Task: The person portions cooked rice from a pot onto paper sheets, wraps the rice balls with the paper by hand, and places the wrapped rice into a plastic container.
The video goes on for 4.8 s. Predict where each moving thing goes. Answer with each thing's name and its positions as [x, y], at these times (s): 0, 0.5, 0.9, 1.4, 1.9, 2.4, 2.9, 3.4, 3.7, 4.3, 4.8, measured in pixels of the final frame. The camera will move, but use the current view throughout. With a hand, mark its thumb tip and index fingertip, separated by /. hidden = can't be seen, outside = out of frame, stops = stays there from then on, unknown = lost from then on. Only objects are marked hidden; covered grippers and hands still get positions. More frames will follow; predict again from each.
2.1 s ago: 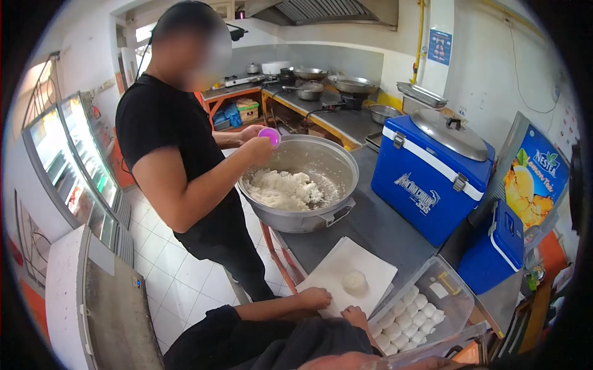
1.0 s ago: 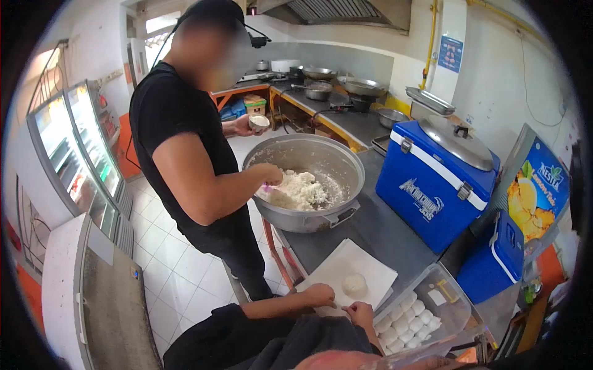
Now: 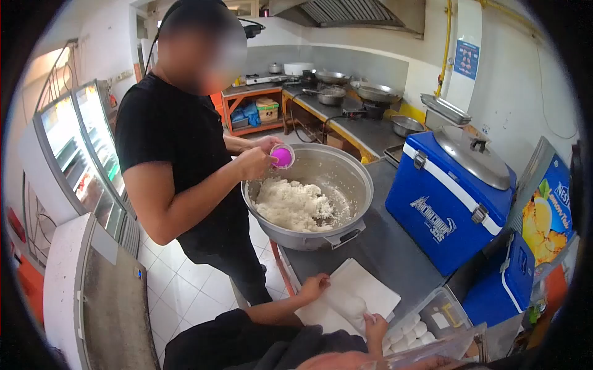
white paper wrapper: [350, 298] [357, 302] [361, 304] [360, 298] [354, 305] [355, 304] [354, 306] [360, 304] [355, 305] [356, 305] [366, 317]
ball of white rice: [353, 305] hidden hidden hidden hidden [353, 306] [352, 307] [357, 307] [353, 307] [354, 306] [363, 317]
left hand: [330, 287]/[329, 281] [339, 328]/[352, 311] [345, 320]/[356, 307] [359, 300]/[360, 298] [342, 315]/[353, 307] [338, 309]/[346, 297] [336, 306]/[339, 303] [342, 307]/[345, 304] [338, 309]/[341, 304] [347, 291]/[347, 288] [354, 313]/[355, 311]
right hand: [365, 315]/[370, 319] [365, 335]/[372, 333] [383, 301]/[394, 294] [354, 321]/[355, 312] [372, 326]/[375, 321] [358, 321]/[363, 315] [365, 323]/[367, 319] [373, 321]/[372, 316] [362, 325]/[362, 319] [371, 311]/[376, 306] [367, 329]/[369, 321]

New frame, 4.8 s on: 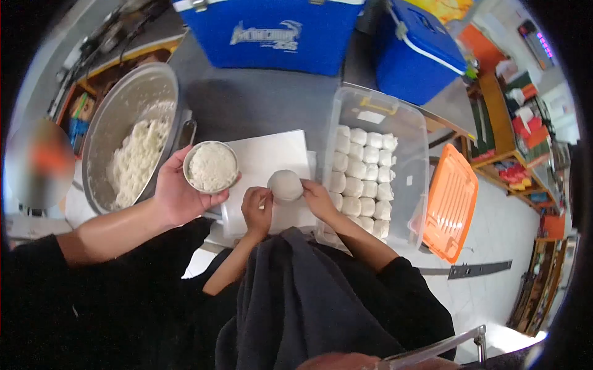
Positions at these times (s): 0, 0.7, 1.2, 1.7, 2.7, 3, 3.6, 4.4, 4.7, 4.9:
white paper wrapper: [285, 185] [348, 186] [368, 155] hidden hidden hidden hidden hidden hidden hidden
ball of white rice: [285, 185] [348, 186] [368, 155] hidden hidden hidden hidden hidden hidden hidden
left hand: [269, 194]/[268, 192] [321, 218]/[337, 205] [108, 190]/[110, 173] [239, 242]/[234, 245] [258, 222]/[255, 221] [259, 220]/[254, 219] [238, 196]/[234, 194] [269, 208]/[265, 189] [257, 180]/[252, 165] [253, 167]/[253, 159]
right hand: [300, 192]/[294, 184] [363, 182]/[349, 178] [355, 147]/[362, 146] [311, 192]/[308, 182] [284, 216]/[288, 212] [283, 215]/[289, 211] [284, 187]/[286, 178] [299, 173]/[301, 169] [288, 154]/[289, 135] [300, 171]/[296, 160]

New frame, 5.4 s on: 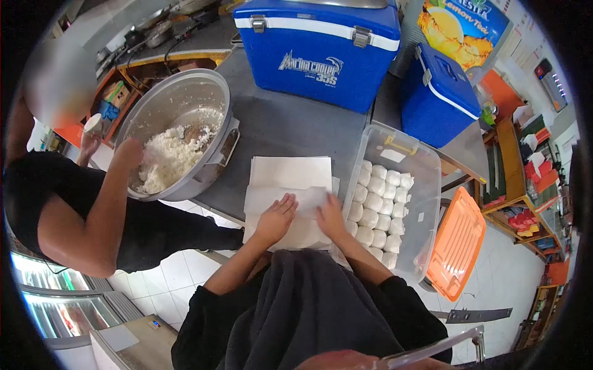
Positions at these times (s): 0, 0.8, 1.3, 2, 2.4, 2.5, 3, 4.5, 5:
white paper wrapper: [290, 201] [290, 200] [293, 200] [320, 209] [335, 217] [342, 222] [390, 247] hidden hidden
ball of white rice: hidden [291, 200] [293, 201] [320, 208] [335, 216] [342, 221] [389, 247] hidden hidden
left hand: [291, 216]/[293, 206] [272, 212]/[275, 204] [276, 199]/[274, 196] [303, 215]/[306, 209] [327, 230]/[333, 220] [330, 234]/[338, 226] [335, 249]/[341, 246] [275, 238]/[277, 233] [259, 205]/[255, 202]
right hand: [322, 211]/[320, 197] [309, 210]/[310, 202] [310, 202]/[313, 196] [334, 198]/[316, 196] [348, 201]/[320, 202] [361, 204]/[333, 204] [388, 239]/[393, 233] [306, 241]/[305, 237] [308, 201]/[311, 194]

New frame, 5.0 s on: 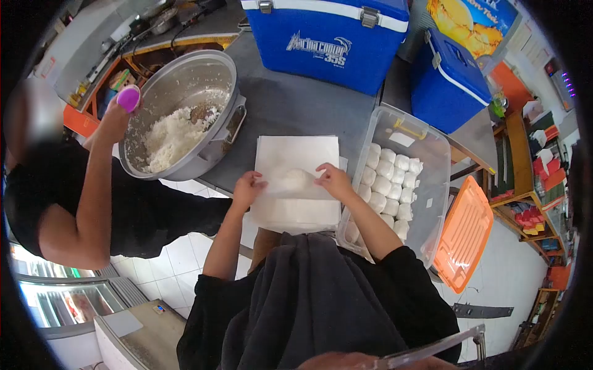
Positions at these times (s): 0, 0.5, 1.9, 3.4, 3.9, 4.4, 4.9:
white paper wrapper: [296, 176] [297, 174] [295, 183] [300, 183] [332, 195] [401, 214] [387, 224]
ball of white rice: [296, 180] [296, 180] [297, 181] [300, 183] [336, 194] [402, 213] [388, 224]
left hand: [265, 183]/[260, 180] [298, 211]/[298, 191] [290, 203]/[294, 187] [285, 182]/[287, 179] [323, 192]/[328, 186] [322, 213]/[328, 211] [308, 209]/[317, 198]
right hand: [315, 180]/[318, 173] [334, 201]/[337, 193] [332, 184]/[331, 172] [316, 188]/[317, 182] [356, 189]/[336, 183] [388, 213]/[399, 208] [387, 221]/[387, 215]

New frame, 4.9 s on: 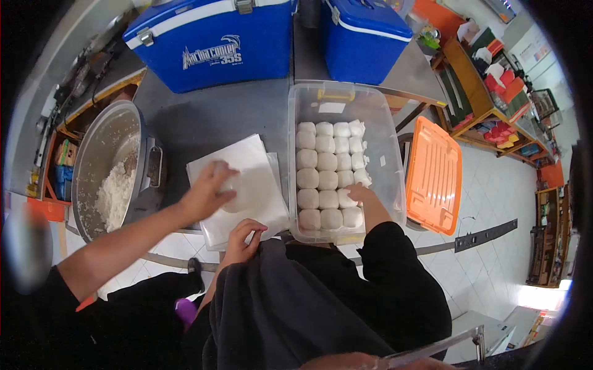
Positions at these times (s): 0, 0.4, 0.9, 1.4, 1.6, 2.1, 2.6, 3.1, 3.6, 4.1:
white paper wrapper: [240, 192] [240, 192] [233, 195] [232, 194] [228, 189] [230, 186] [230, 186] [231, 186] [234, 194] [233, 200]
left hand: [249, 221]/[252, 208] [239, 236]/[236, 228] [232, 236]/[231, 232] [221, 228]/[218, 227] [207, 220]/[206, 218] [227, 221]/[220, 207] [238, 218]/[230, 201] [213, 185]/[207, 172] [225, 203]/[226, 195] [240, 217]/[231, 197]
right hand: [345, 195]/[345, 188] [307, 182]/[307, 179] [264, 229]/[262, 225] [252, 217]/[255, 213] [253, 199]/[256, 196] [260, 185]/[262, 176] [262, 177]/[261, 170] [263, 172]/[255, 158] [239, 225]/[228, 211] [261, 185]/[257, 174]

